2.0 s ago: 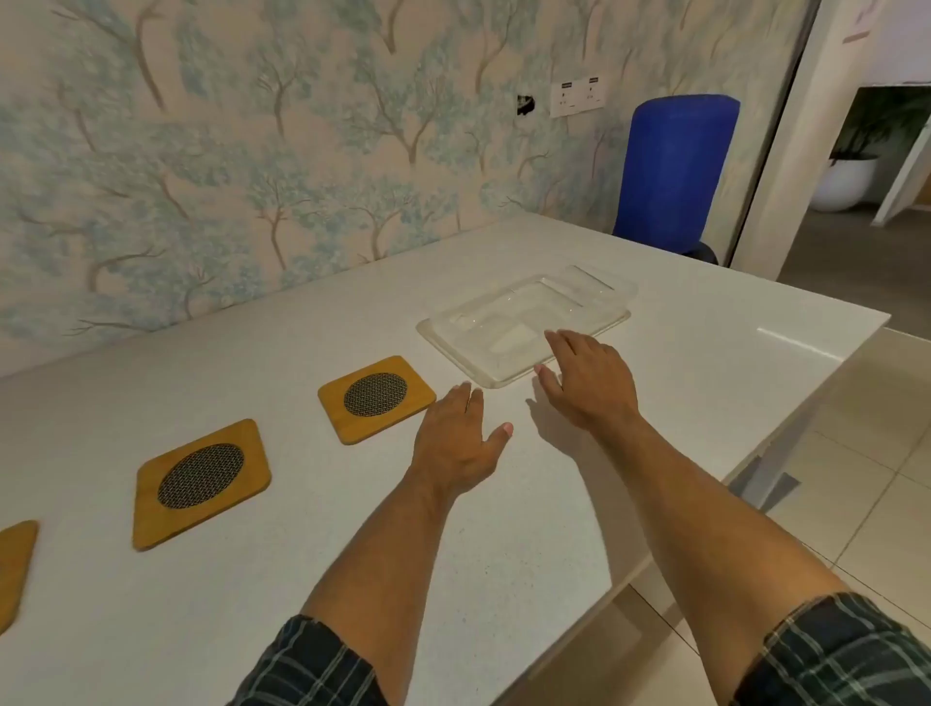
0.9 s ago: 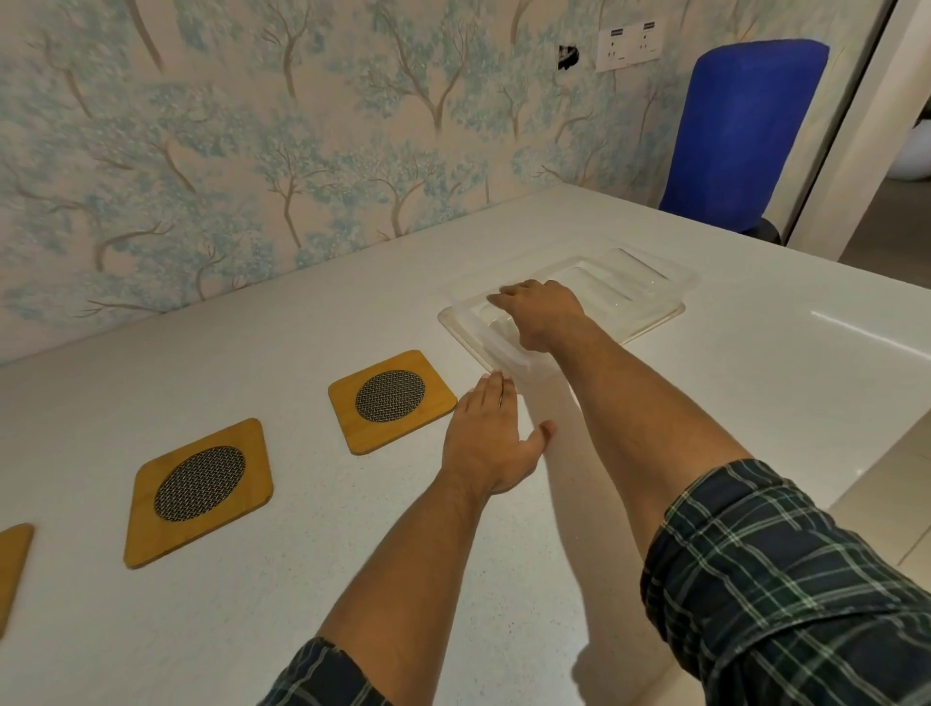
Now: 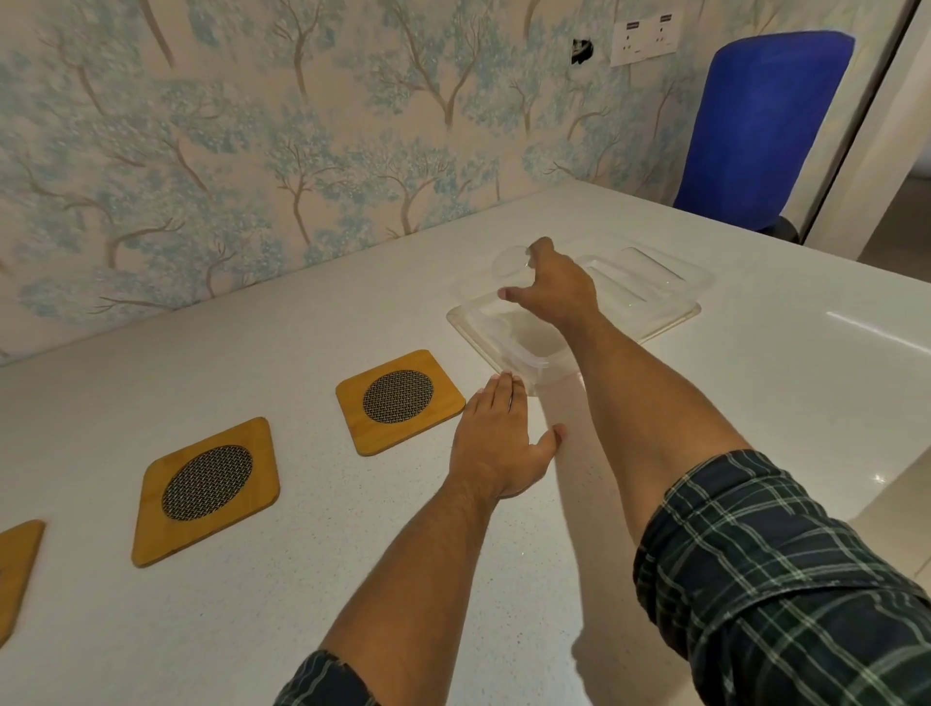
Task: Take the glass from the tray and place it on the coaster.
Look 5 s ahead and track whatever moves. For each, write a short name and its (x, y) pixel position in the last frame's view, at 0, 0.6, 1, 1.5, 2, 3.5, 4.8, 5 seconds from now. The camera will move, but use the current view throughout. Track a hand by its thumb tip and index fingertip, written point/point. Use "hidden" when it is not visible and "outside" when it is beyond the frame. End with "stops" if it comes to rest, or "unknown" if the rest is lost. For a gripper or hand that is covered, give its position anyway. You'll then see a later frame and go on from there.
clear drinking glass: (614, 288) (614, 288) (614, 288) (608, 292) (598, 289) (555, 263) stops
clear drinking glass: (650, 272) (650, 272) (650, 272) (650, 272) (650, 272) (650, 272) (641, 262) (620, 255)
right hand: (499, 293)/(533, 259) (494, 281)/(531, 258) (499, 284)/(542, 243) (594, 319)/(618, 294) (581, 311)/(595, 271) (553, 248)/(568, 221) (613, 275)/(642, 236) (605, 254)/(634, 213)

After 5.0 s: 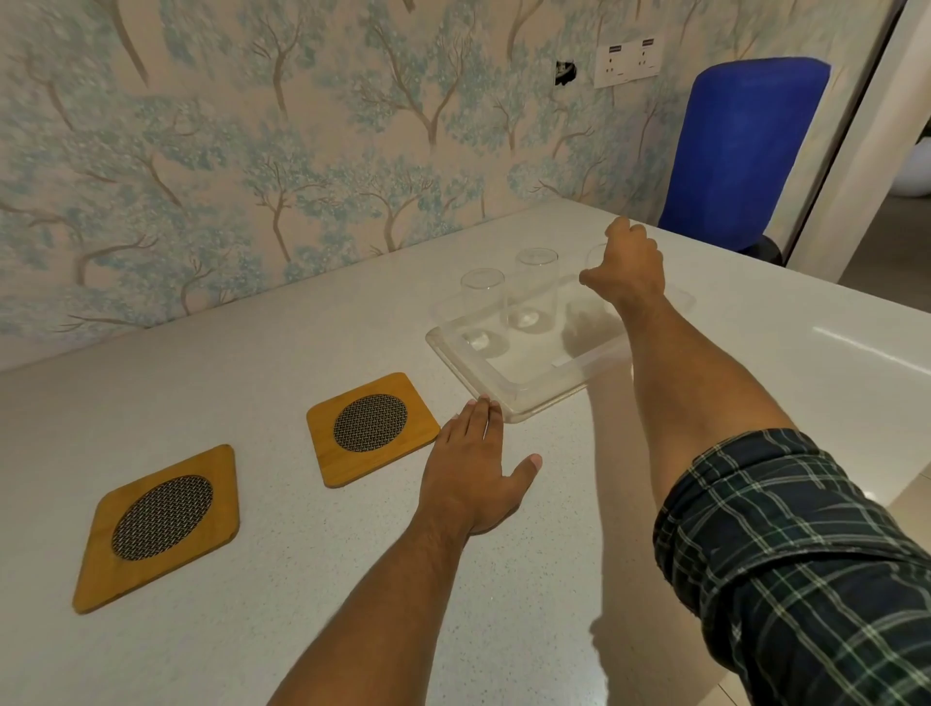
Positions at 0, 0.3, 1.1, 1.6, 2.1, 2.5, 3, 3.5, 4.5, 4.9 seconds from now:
clear drinking glass: (484, 309) (484, 309) (484, 309) (484, 309) (484, 309) (484, 309) (484, 309) (482, 307) (358, 330) (157, 437)
clear drinking glass: (599, 278) (588, 274) stops
left hand: (533, 454)/(492, 399) (534, 453)/(492, 398) (533, 451)/(492, 396) (534, 453)/(492, 399) (533, 451)/(492, 398) (533, 451)/(492, 397) (534, 451)/(489, 398) (532, 455)/(489, 406) (340, 516)/(298, 453) (113, 627)/(52, 566)
right hand: (584, 276)/(614, 235) (574, 263)/(600, 236) (586, 291)/(590, 242) (581, 298)/(587, 246) (579, 304)/(587, 246) (573, 281)/(585, 239) (477, 262)/(495, 246) (462, 307)/(487, 270) (318, 321)/(359, 267) (72, 444)/(126, 364)

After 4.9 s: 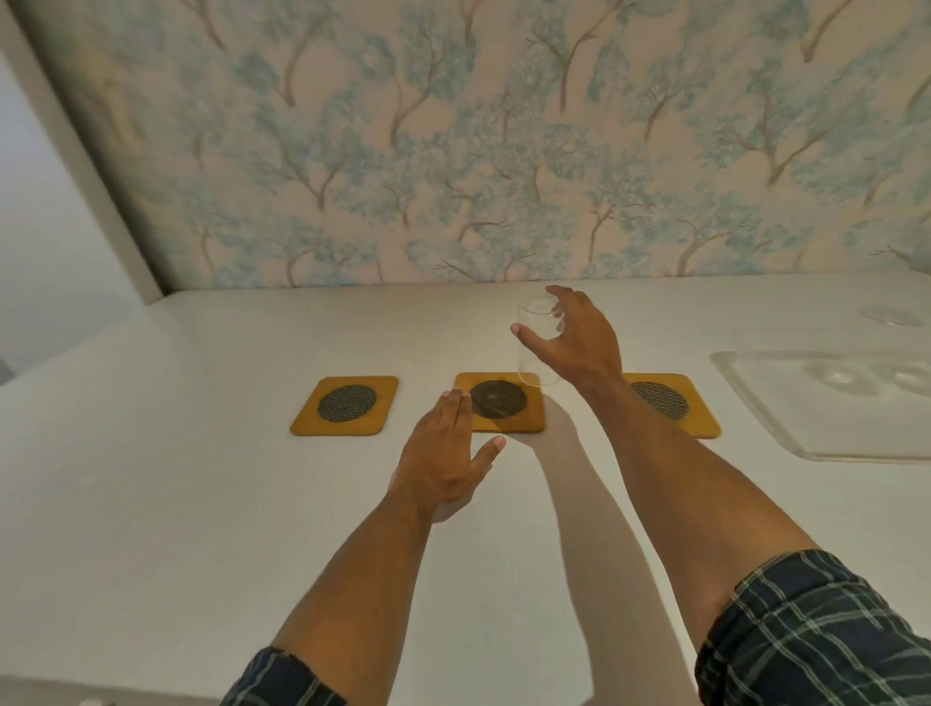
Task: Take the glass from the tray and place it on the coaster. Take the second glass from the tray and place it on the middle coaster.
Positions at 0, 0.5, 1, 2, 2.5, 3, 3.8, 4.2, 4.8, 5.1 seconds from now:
clear drinking glass: (540, 342) (385, 368) (340, 371) (335, 376) stops
left hand: (491, 438)/(456, 393) (365, 464)/(325, 431) (347, 477)/(306, 445) (348, 477)/(305, 444) (389, 459)/(372, 423) (571, 441)/(556, 397) (823, 496)/(781, 434) (834, 492)/(781, 428) stops
right hand: (510, 326)/(540, 291) (358, 363)/(388, 319) (311, 371)/(340, 324) (304, 373)/(337, 323) (417, 355)/(432, 335) (609, 365)/(616, 348) (871, 363)/(898, 352) (868, 347)/(929, 330) (837, 334)/(883, 314) (840, 336)/(898, 310)

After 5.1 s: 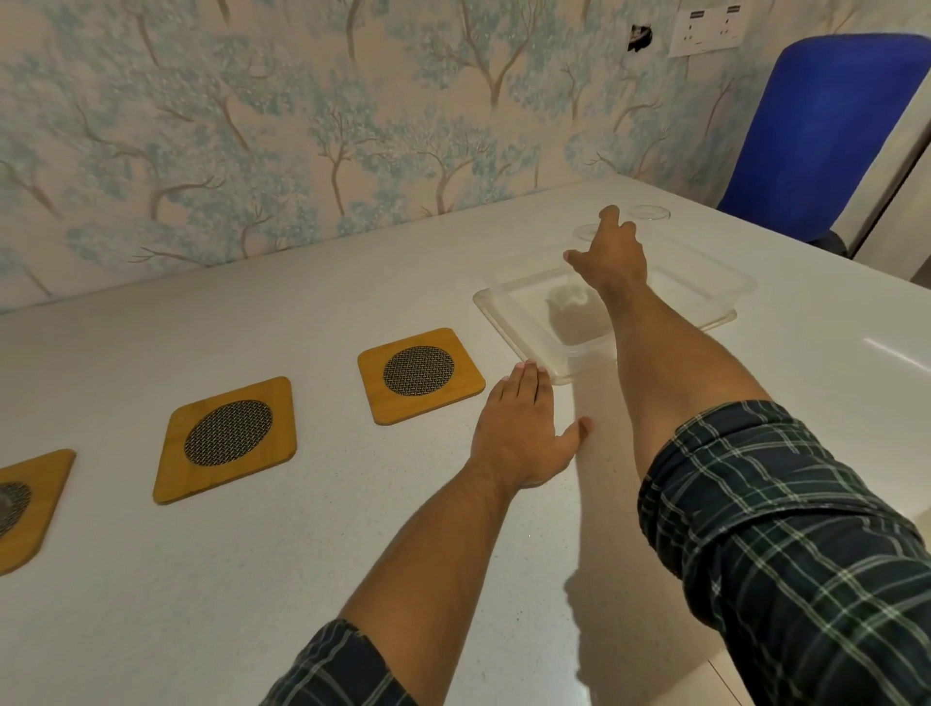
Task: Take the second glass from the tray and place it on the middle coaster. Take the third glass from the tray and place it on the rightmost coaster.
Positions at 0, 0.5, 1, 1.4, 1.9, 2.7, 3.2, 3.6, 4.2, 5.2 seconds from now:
clear drinking glass: (588, 263) (596, 257) (481, 268) (306, 340) (217, 401) (203, 400) stops
left hand: (586, 415)/(537, 365) (585, 419)/(543, 370) (465, 431)/(432, 372) (298, 467)/(262, 411) (203, 557)/(130, 503) (201, 568)/(135, 521) (198, 570)/(134, 523) (199, 569)/(134, 523) (199, 565)/(140, 522) (444, 499)/(429, 436)
right hand: (569, 254)/(605, 220) (567, 233)/(615, 194) (441, 234)/(499, 185) (247, 333)/(306, 263) (149, 405)/(212, 323) (148, 406)/(194, 340) (158, 405)/(197, 341) (162, 410)/(199, 341) (161, 414)/(198, 336) (420, 353)/(446, 301)

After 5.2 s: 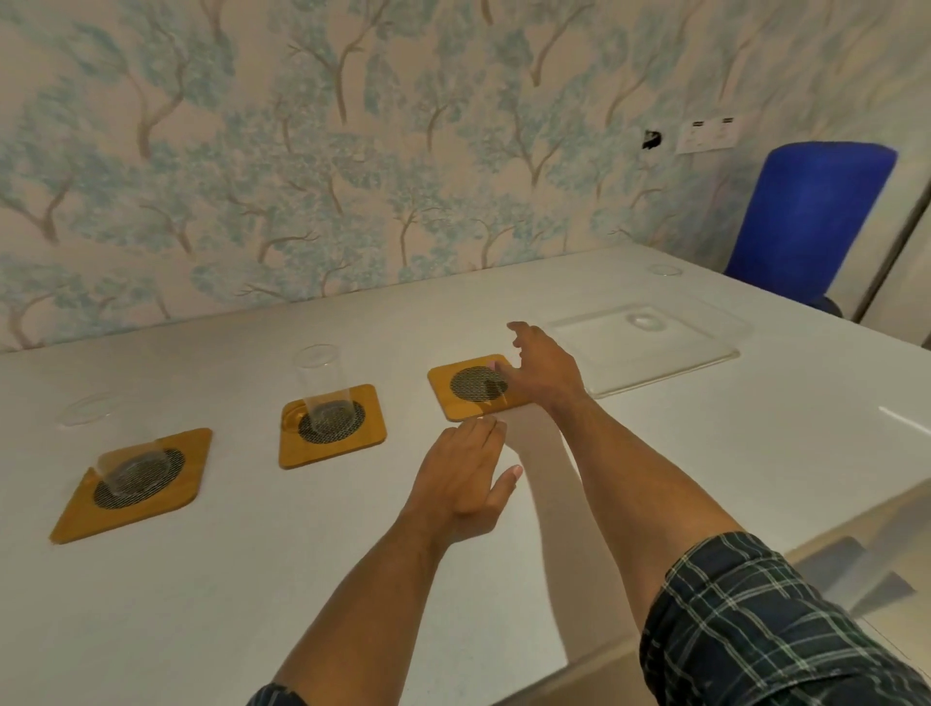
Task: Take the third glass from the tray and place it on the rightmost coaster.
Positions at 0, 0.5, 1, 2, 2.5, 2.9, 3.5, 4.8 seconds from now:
clear drinking glass: (656, 296) (656, 296) (656, 296) (660, 293) (658, 299) (657, 286) (521, 319) (475, 354)
left hand: (517, 464)/(501, 423) (590, 454)/(569, 406) (646, 444)/(620, 398) (655, 435)/(633, 391) (654, 435)/(630, 391) (648, 434)/(624, 396) (535, 458)/(510, 414) (450, 491)/(414, 444)
right hand: (492, 362)/(511, 326) (573, 350)/(597, 321) (650, 314)/(689, 295) (641, 292)/(668, 263) (645, 293)/(679, 273) (640, 278)/(676, 256) (504, 312)/(529, 284) (457, 351)/(487, 304)

